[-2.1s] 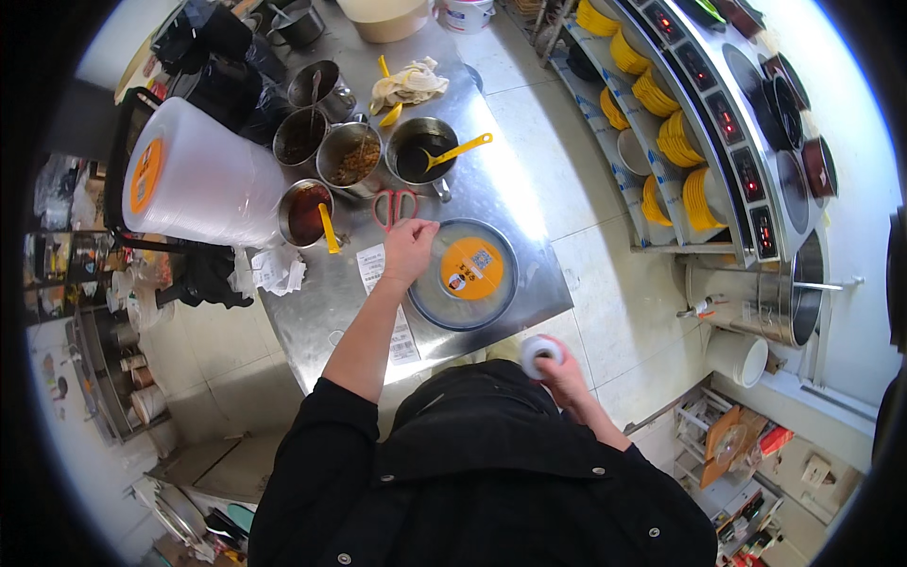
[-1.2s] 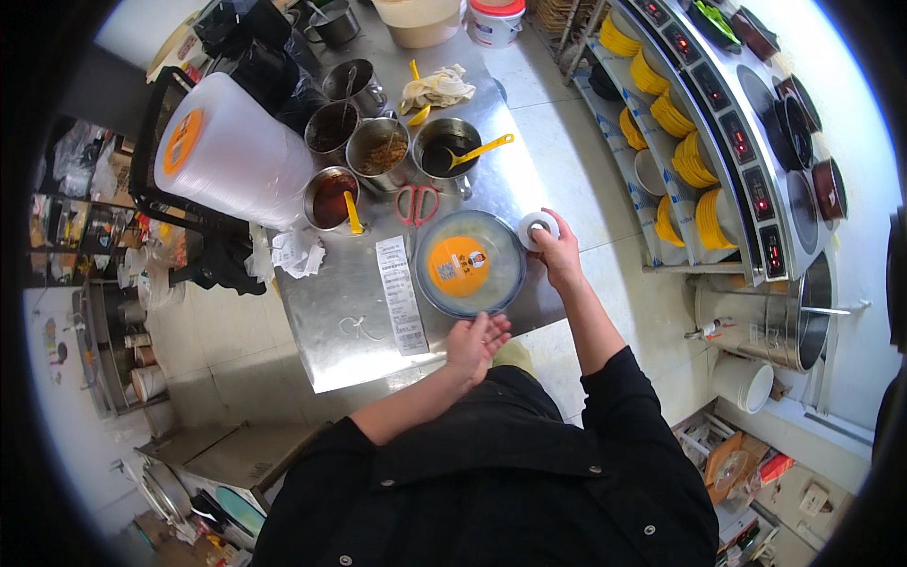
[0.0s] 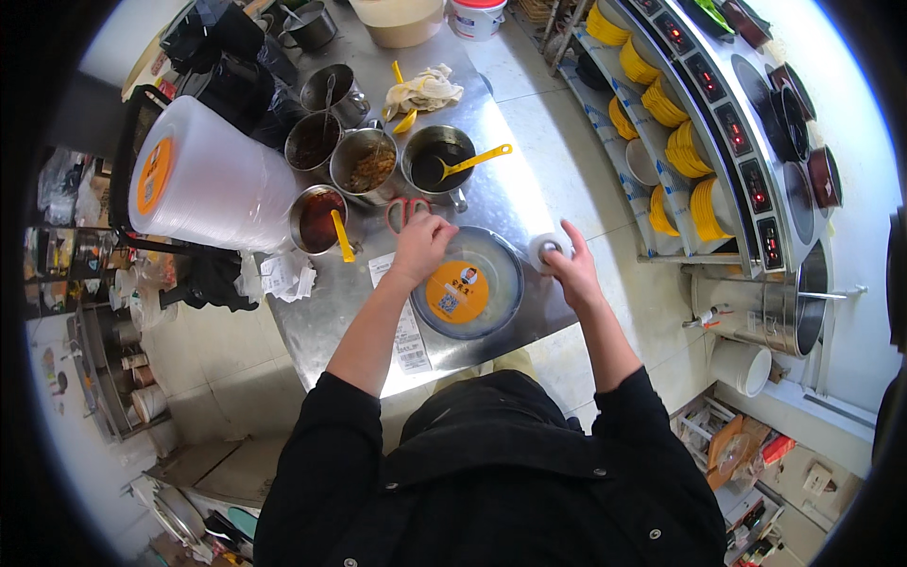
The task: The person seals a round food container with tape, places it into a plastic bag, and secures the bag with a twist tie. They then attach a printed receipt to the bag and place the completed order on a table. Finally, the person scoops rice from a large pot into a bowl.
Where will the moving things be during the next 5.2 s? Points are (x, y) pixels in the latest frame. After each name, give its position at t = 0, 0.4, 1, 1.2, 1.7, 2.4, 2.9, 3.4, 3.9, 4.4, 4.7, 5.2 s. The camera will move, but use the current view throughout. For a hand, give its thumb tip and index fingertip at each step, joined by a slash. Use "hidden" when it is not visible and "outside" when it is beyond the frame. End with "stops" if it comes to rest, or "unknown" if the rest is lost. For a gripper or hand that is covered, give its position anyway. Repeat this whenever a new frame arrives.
small roll of clear sealing tape: (548, 252) (503, 354) (507, 214) (489, 216) (577, 271) (540, 250) (481, 215) (544, 344) (535, 252) (480, 212) (551, 251) (527, 328)
left hand: (454, 230)/(446, 232) (444, 233)/(436, 239) (483, 342)/(494, 347) (427, 266)/(420, 263) (432, 253)/(428, 256) (453, 332)/(462, 335) (432, 249)/(428, 245) (424, 255)/(420, 257) (443, 331)/(453, 331) (426, 244)/(426, 245) (423, 246)/(418, 252) (403, 286)/(406, 289)
right hand: (546, 254)/(561, 224) (502, 359)/(514, 332) (506, 218)/(509, 192) (486, 220)/(485, 194) (573, 277)/(587, 247) (539, 256)/(546, 232) (478, 218)/(486, 189) (540, 348)/(558, 316) (533, 256)/(543, 231) (476, 215)/(484, 186) (547, 255)/(566, 224) (523, 331)/(534, 304)

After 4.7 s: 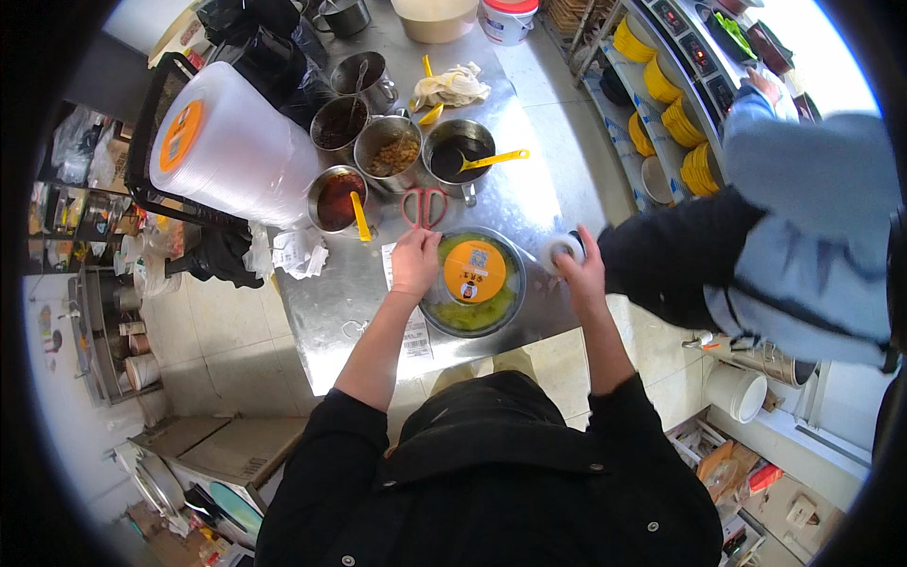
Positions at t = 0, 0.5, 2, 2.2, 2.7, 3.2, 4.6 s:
round lidded food container with orange label: (471, 282) (472, 283) (468, 300) (471, 298) (473, 307) (477, 306) (467, 313)
small roll of clear sealing tape: (561, 254) (530, 327) (538, 281) (521, 241) (513, 243) (578, 298) (339, 280)
left hand: (437, 236)/(431, 242) (413, 274)/(415, 278) (412, 288)/(414, 292) (412, 308)/(412, 305) (490, 254)/(489, 252) (494, 251)/(493, 256) (609, 444)/(623, 436)
right hand: (557, 257)/(578, 229) (527, 330)/(540, 305) (538, 282)/(551, 254) (523, 245)/(525, 217) (513, 249)/(512, 213) (579, 306)/(571, 266) (415, 78)/(403, 100)

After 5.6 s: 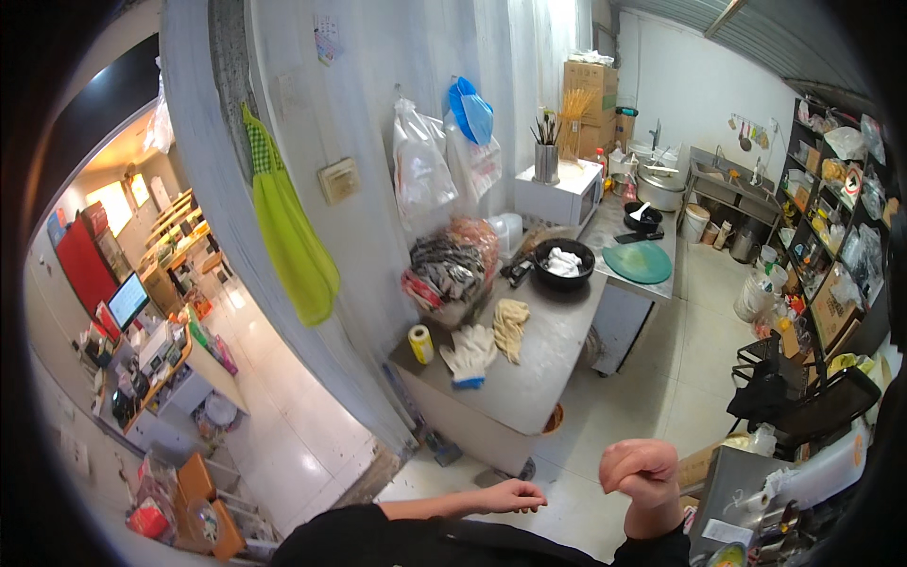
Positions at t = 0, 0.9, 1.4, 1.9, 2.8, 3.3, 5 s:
white plastic bag with orange print: (421, 167) (413, 155) (405, 156) (468, 337) (670, 528) (695, 539) (683, 474)
left hand: (541, 501)/(543, 506) (409, 393)/(417, 397) (412, 390)/(419, 392) (468, 395)/(474, 396) (697, 497)/(699, 497) (715, 495)/(705, 514) (632, 467)/(655, 452)
right hand: (616, 485)/(613, 487) (405, 179)/(412, 178) (412, 174)/(421, 179) (460, 399)/(475, 399) (582, 555)/(582, 553) (683, 536)/(719, 517) (659, 489)/(659, 485)

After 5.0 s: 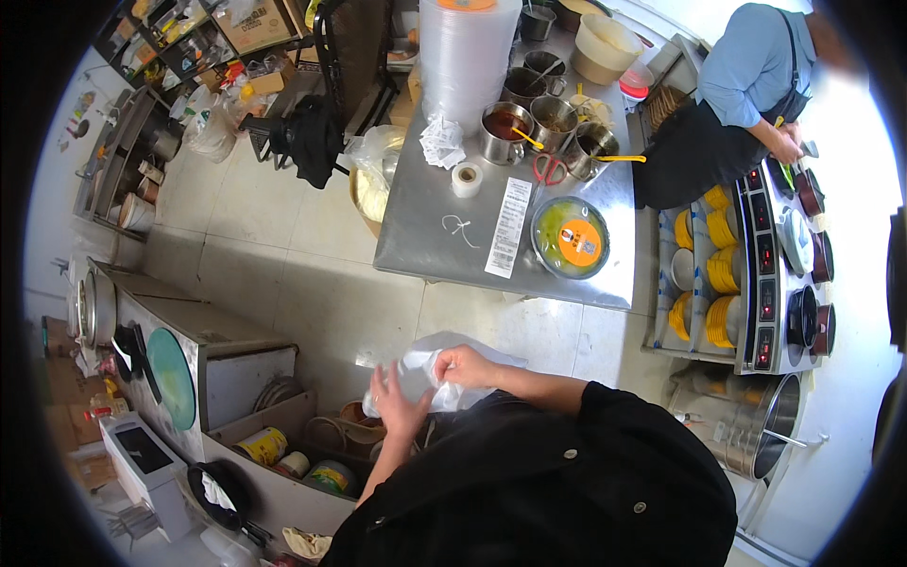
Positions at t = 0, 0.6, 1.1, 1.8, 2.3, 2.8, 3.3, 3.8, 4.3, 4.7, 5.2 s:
white plastic bag with orange print: (432, 380) (516, 348) (524, 350) (548, 316) (599, 229) (595, 234) (579, 234) (580, 210) (584, 205) (582, 207) (600, 201)
left hand: (416, 394)/(391, 371) (468, 384)/(462, 374) (457, 319)/(467, 316) (489, 296)/(497, 288) (526, 253)/(528, 221) (528, 238)/(524, 214) (553, 252)/(566, 229) (634, 191)/(639, 162) (651, 184)/(648, 154) (653, 177)/(641, 145) (557, 308)/(547, 272)
right hand: (447, 376)/(442, 380) (574, 312)/(569, 300) (593, 333)/(592, 330) (626, 312)/(619, 305) (633, 226)/(622, 224) (613, 223)/(603, 210) (644, 224)/(637, 211) (682, 170)/(673, 175) (674, 167)/(658, 154) (676, 163)/(656, 149) (700, 176)/(697, 164)

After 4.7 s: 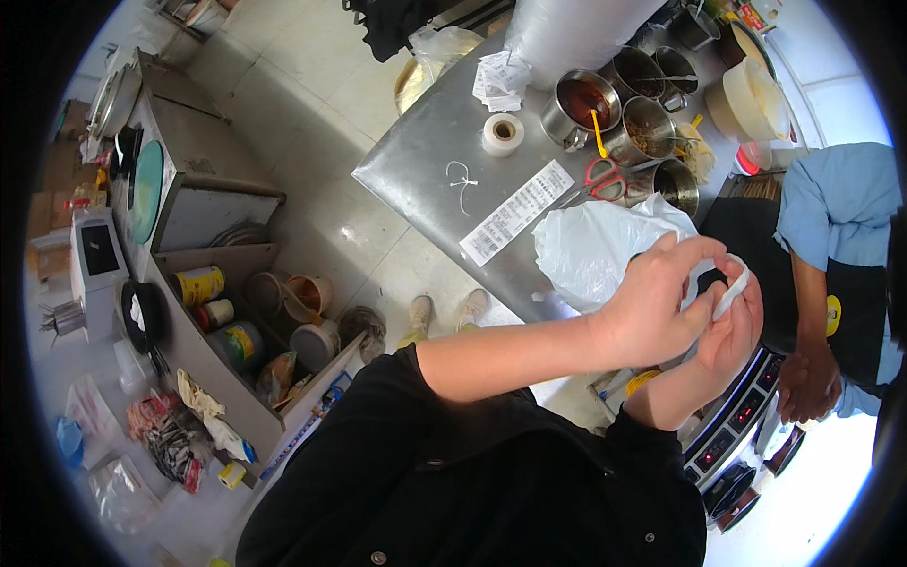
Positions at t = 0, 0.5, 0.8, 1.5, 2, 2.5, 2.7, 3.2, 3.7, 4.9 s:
white plastic bag with orange print: (607, 252) (632, 261) stops
long printed paper receipt: (517, 213) (517, 213) (517, 213) (517, 213) (519, 211) (511, 207) (511, 207) (516, 194) stops
left hand: (704, 305)/(722, 255) (487, 354)/(499, 314) (326, 404)/(323, 381) (312, 405)/(309, 386) (326, 385)/(323, 365) (325, 382)/(323, 361) (323, 385)/(321, 365) (322, 412)/(315, 395) (304, 464)/(295, 452) (288, 482)/(284, 475)
right hand: (742, 299)/(734, 262) (753, 347)/(762, 329) (444, 322)/(439, 304) (480, 252)/(499, 242) (488, 248)/(501, 242) (483, 254)/(503, 240) (483, 255)/(501, 243) (353, 291)/(363, 292) (183, 419)/(180, 418) (192, 478)/(188, 473)

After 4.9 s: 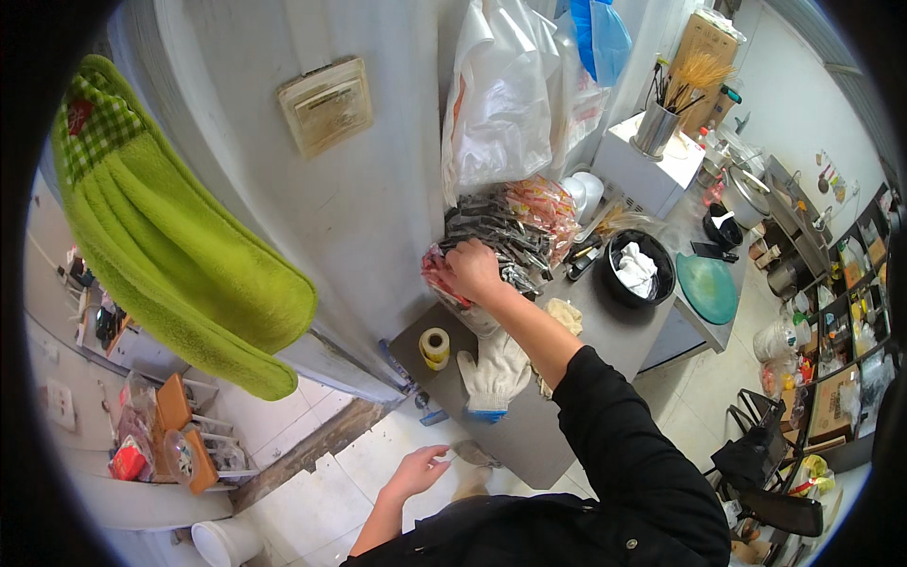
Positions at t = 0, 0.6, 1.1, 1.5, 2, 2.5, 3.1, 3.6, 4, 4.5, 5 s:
red packet of disposable chopsticks: hidden (464, 268) (647, 359) outside hidden outside outside hidden hidden hidden hidden
left hand: (448, 464)/(446, 449) (454, 296)/(446, 256) (514, 346)/(506, 309) (646, 560)/(665, 548) outside outside unknown
right hand: (444, 269)/(453, 264) (474, 251)/(477, 252) (705, 347)/(693, 345) outside unknown

